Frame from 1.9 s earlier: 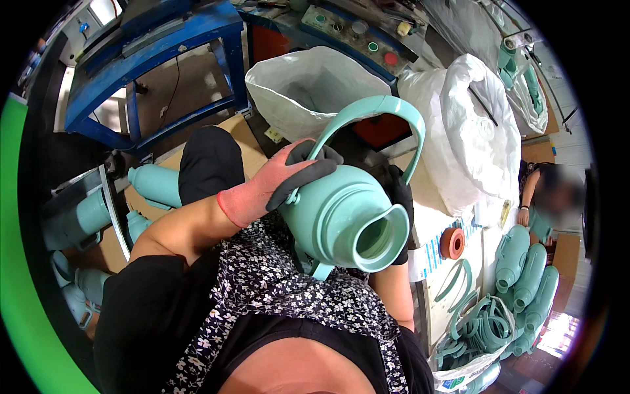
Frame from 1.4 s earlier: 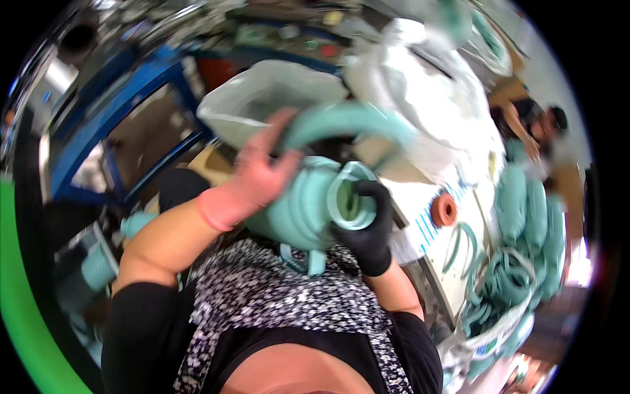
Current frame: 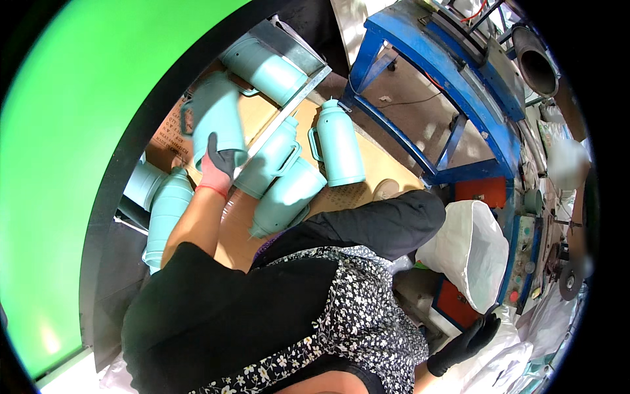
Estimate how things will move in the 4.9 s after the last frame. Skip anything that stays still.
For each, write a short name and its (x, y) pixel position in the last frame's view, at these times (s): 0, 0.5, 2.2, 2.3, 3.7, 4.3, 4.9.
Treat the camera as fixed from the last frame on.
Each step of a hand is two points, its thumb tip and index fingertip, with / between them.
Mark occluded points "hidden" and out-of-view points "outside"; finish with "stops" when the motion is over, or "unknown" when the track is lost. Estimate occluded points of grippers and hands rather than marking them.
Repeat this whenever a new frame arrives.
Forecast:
mint green thermos shell: (217, 120) (437, 263) (519, 310) (520, 306) (435, 324) (431, 347) (432, 346)
white plastic ring: hidden hidden hidden hidden (442, 352) (416, 360) (421, 364)
left hand: (225, 144)/(220, 136) (387, 234)/(394, 216) (508, 297)/(522, 302) (511, 293)/(525, 297) (410, 324)/(452, 319) (401, 352)/(439, 359) (401, 356)/(437, 357)
right hand: (481, 321)/(497, 316) (466, 328)/(480, 324) (468, 357)/(471, 347) (466, 357)/(468, 347) (427, 353)/(440, 354) (398, 369)/(413, 366) (401, 370)/(412, 370)

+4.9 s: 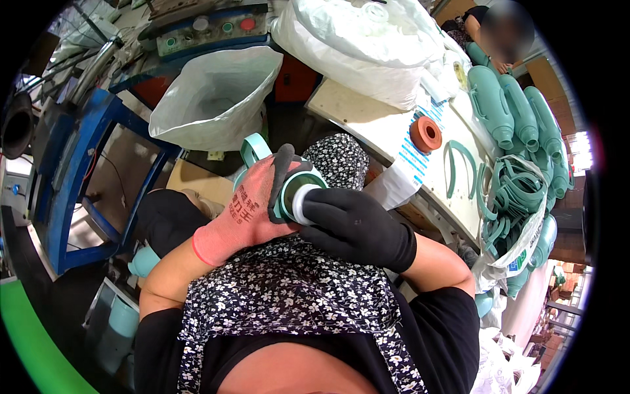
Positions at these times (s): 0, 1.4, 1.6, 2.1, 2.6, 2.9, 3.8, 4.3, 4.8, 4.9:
mint green thermos shell: (279, 189) (256, 186) (255, 147) (327, 134) (280, 127) (296, 113) (247, 180) (231, 190) (282, 187) (281, 186)
curved mint green carry handle: (456, 146) (456, 146) (456, 146) (456, 146) (456, 146) (456, 146) (259, 10) (206, 38) (247, 60) (244, 58)
blue and white sticker: hidden (412, 181) (412, 183) (371, 142) (263, 123) hidden hidden hidden hidden hidden
left hand: (308, 222)/(306, 161) (189, 136)/(192, 130) (173, 88)/(171, 76) (278, 90)/(284, 54) (166, 135)/(154, 113) (216, 128)/(193, 46) (232, 226)/(193, 209) (216, 249)/(180, 155) (221, 157)/(227, 141) (226, 149)/(224, 126)
right hand: (315, 238)/(312, 221) (414, 189)/(422, 178) (413, 188)/(418, 182) (387, 150)/(396, 92) (358, 174)/(363, 143) (284, 172)/(279, 160) (309, 84)/(280, 88) (286, 106)/(262, 103) (326, 114)/(303, 108) (327, 113)/(317, 94)

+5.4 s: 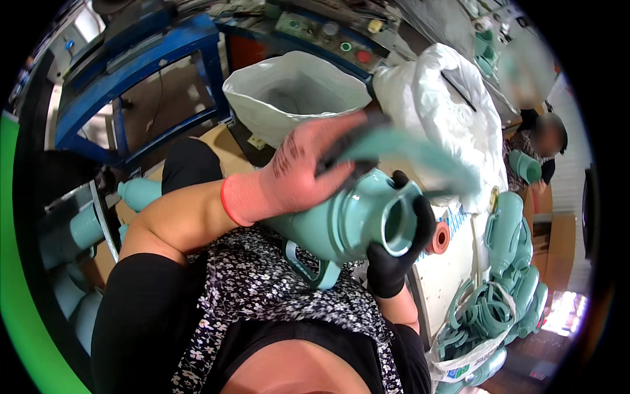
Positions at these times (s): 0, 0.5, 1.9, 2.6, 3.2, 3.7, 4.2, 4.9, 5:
mint green thermos shell: (335, 217) (322, 213) hidden hidden hidden (505, 168) stops
mint green thermos shell: hidden hidden (124, 356) (129, 357) (81, 211) (274, 181) (274, 197) (336, 64) (337, 47)
mint green thermos shell: hidden hidden (153, 341) (149, 325) hidden hidden hidden hidden hidden
curved mint green carry handle: (408, 148) (444, 174) hidden hidden hidden hidden hidden hidden hidden
left hand: (349, 153)/(355, 110) (398, 161)/(418, 121) (144, 314)/(136, 319) (120, 348)/(120, 347) (46, 250)/(40, 233) (202, 159)/(209, 147) (210, 163)/(213, 151) (304, 98)/(323, 49) (310, 75)/(322, 38)
right hand: (356, 248)/(411, 204) (384, 225)/(421, 194) (322, 123)/(323, 101) (330, 146)/(328, 130) (276, 152)/(272, 132) (388, 197)/(384, 183) (379, 217)/(367, 214) (420, 113)/(420, 93) (449, 90)/(449, 87)

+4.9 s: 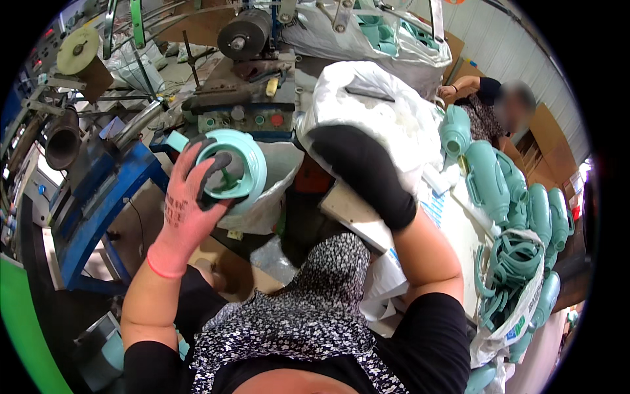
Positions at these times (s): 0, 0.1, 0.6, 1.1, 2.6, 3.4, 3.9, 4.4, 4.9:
mint green thermos shell: (231, 169) (231, 150) (197, 161) (237, 279) (289, 277) (294, 275) (313, 276) (276, 266) (278, 239)
left hand: (230, 201)/(218, 161) (228, 179)/(218, 147) (207, 206)/(186, 180) (252, 285)/(239, 257) (311, 309)/(322, 270) (316, 318)/(330, 281) (307, 287)/(317, 256) (214, 209)/(219, 207) (243, 159)/(248, 146)
right hand: (325, 159)/(315, 142) (357, 108)/(356, 105) (380, 108)/(378, 103) (270, 266)/(261, 252) (326, 317)/(323, 308) (326, 321)/(325, 314) (317, 312)/(311, 307) (390, 261)/(401, 252) (377, 248)/(380, 238)

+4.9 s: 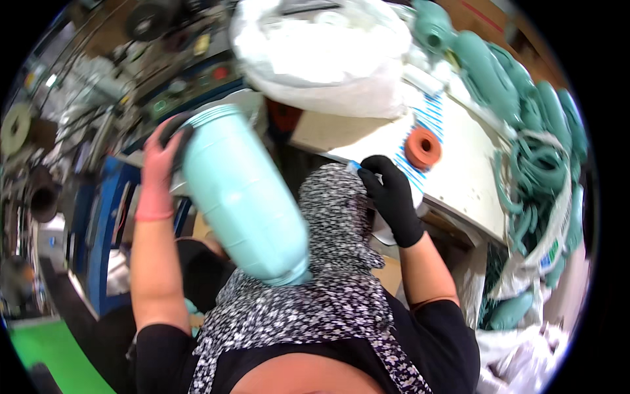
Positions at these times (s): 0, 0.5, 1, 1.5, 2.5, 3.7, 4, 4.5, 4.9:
mint green thermos shell: (246, 197) (192, 216) (263, 184) (228, 207) (238, 216) (181, 275) (213, 264) (197, 272) (389, 22)
curved mint green carry handle: hidden hidden (504, 181) (504, 181) (466, 160) (136, 147) (172, 157) (181, 133) hidden
blue and white sticker: (354, 167) (211, 171) hidden hidden hidden hidden hidden hidden hidden
left hand: (182, 131)/(184, 117) (168, 138)/(164, 125) (146, 210)/(128, 181) (160, 193)/(143, 157) (193, 228)/(165, 184) (217, 302)/(155, 247) (202, 224)/(205, 204) (199, 190)/(195, 170) (178, 207)/(157, 196)
right hand: (365, 175)/(365, 163) (265, 168)/(263, 128) (258, 218)/(242, 215) (510, 185)/(516, 178) (466, 143)/(465, 140) (207, 181)/(202, 177) (259, 162)/(243, 160) (261, 275)/(237, 218) (407, 120)/(433, 84)

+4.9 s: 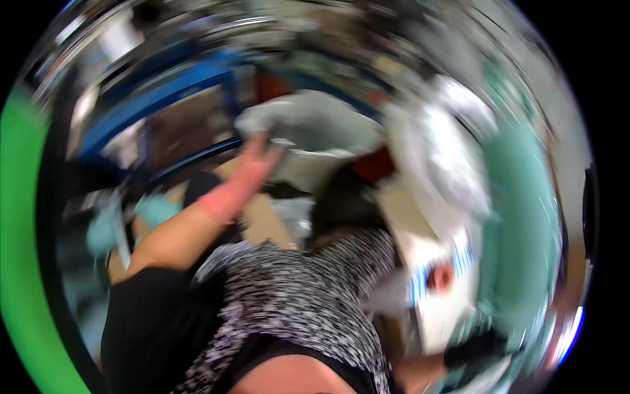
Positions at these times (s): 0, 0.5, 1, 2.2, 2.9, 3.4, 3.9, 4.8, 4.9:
mint green thermos shell: hidden (132, 307) (152, 306) hidden hidden hidden hidden hidden hidden
mint green thermos shell: hidden (95, 289) (101, 300) (306, 224) (312, 236) (387, 199) (385, 112) (365, 183) (342, 218)
mint green plastic sprue: hidden hidden hidden (260, 186) (306, 216) (334, 159) (364, 98) hidden hidden
left hand: (286, 150)/(279, 121) (128, 266)/(121, 265) (121, 282)/(119, 276) (265, 223)/(258, 146) (305, 251)/(315, 204) (338, 218)/(367, 150) (363, 117)/(375, 70) (300, 218)/(314, 138) (304, 238)/(323, 179)
right hand: (461, 275)/(491, 273) (456, 205)/(477, 193) (497, 203)/(510, 190) (322, 228)/(340, 206) (293, 250)/(298, 235) (334, 215)/(342, 195) (448, 161)/(448, 147) (413, 186)/(409, 182) (355, 195)/(358, 194)

